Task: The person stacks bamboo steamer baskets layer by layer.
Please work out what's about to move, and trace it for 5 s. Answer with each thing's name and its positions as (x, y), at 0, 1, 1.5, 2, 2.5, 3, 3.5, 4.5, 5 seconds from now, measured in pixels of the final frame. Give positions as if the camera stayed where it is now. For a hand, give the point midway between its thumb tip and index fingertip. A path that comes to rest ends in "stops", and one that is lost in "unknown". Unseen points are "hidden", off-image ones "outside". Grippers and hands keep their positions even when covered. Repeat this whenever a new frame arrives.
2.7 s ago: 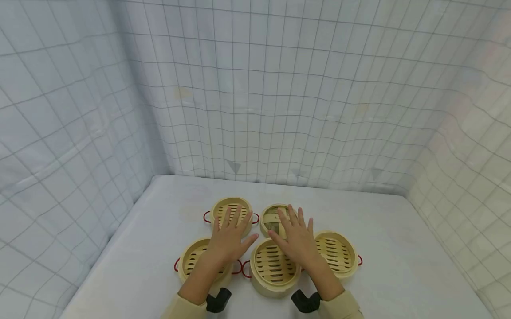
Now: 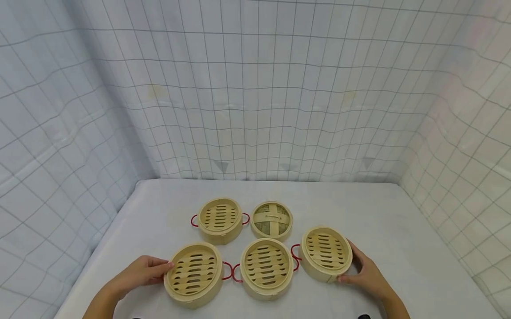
bamboo steamer basket with red handles: (194, 274) (212, 257) (280, 242) (314, 238) (326, 237) (328, 238) (333, 243) stops
left hand: (166, 267) (184, 246) (247, 234) (281, 229) (292, 229) (294, 230) (300, 234) (289, 227) (209, 199)

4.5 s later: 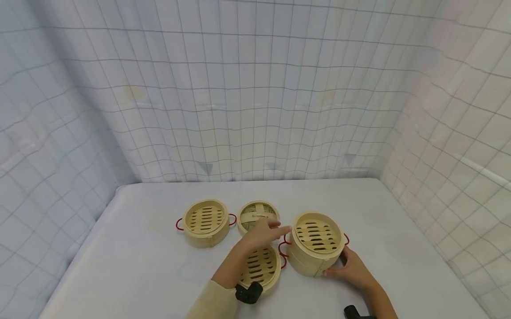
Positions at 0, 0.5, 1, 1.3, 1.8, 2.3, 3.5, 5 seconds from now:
bamboo steamer basket with red handles: (206, 222) (206, 222) (206, 222) (206, 222) (205, 222) (204, 222) (284, 201) (323, 227)
left hand: (275, 226) (194, 201) (173, 212) (176, 215) (181, 218) (177, 219) (254, 194) (292, 214)

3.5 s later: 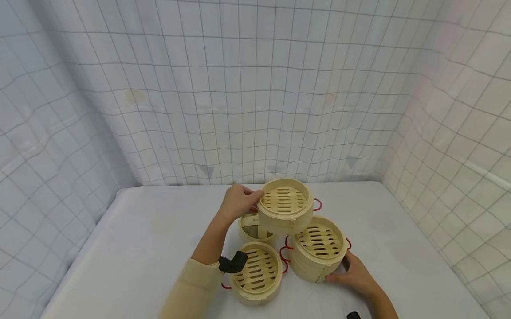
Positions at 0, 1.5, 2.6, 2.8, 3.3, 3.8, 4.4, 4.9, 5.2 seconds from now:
bamboo steamer basket with red handles: (285, 205) (323, 228) (328, 232) stops
bamboo steamer basket with red handles: (256, 273) (256, 273) (256, 273) (256, 273) (256, 273) (256, 272) (256, 272) (244, 248) (252, 224)
left hand: (254, 197) (293, 217) (252, 222) (234, 233) (226, 256) (228, 263) (227, 266) (214, 242) (219, 219)

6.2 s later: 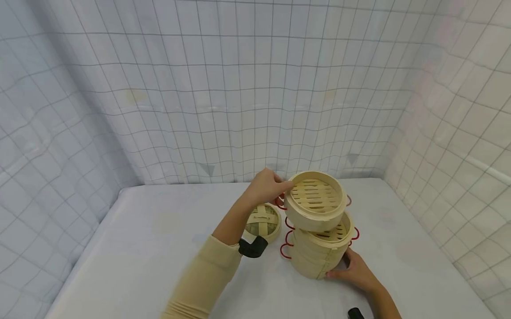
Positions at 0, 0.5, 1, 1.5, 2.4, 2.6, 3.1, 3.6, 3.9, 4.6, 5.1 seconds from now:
bamboo steamer basket with red handles: (315, 200) (326, 207) (329, 210) stops
woven bamboo steamer lid: (262, 222) (262, 222) (262, 222) (262, 222) (262, 222) (262, 222) (261, 218) (260, 218) (261, 193) (324, 181) (338, 194)
left hand: (282, 192) (292, 199) (294, 203) (297, 204) (271, 196) (261, 206) (252, 218) (252, 214) (255, 192) (314, 175) (327, 188)

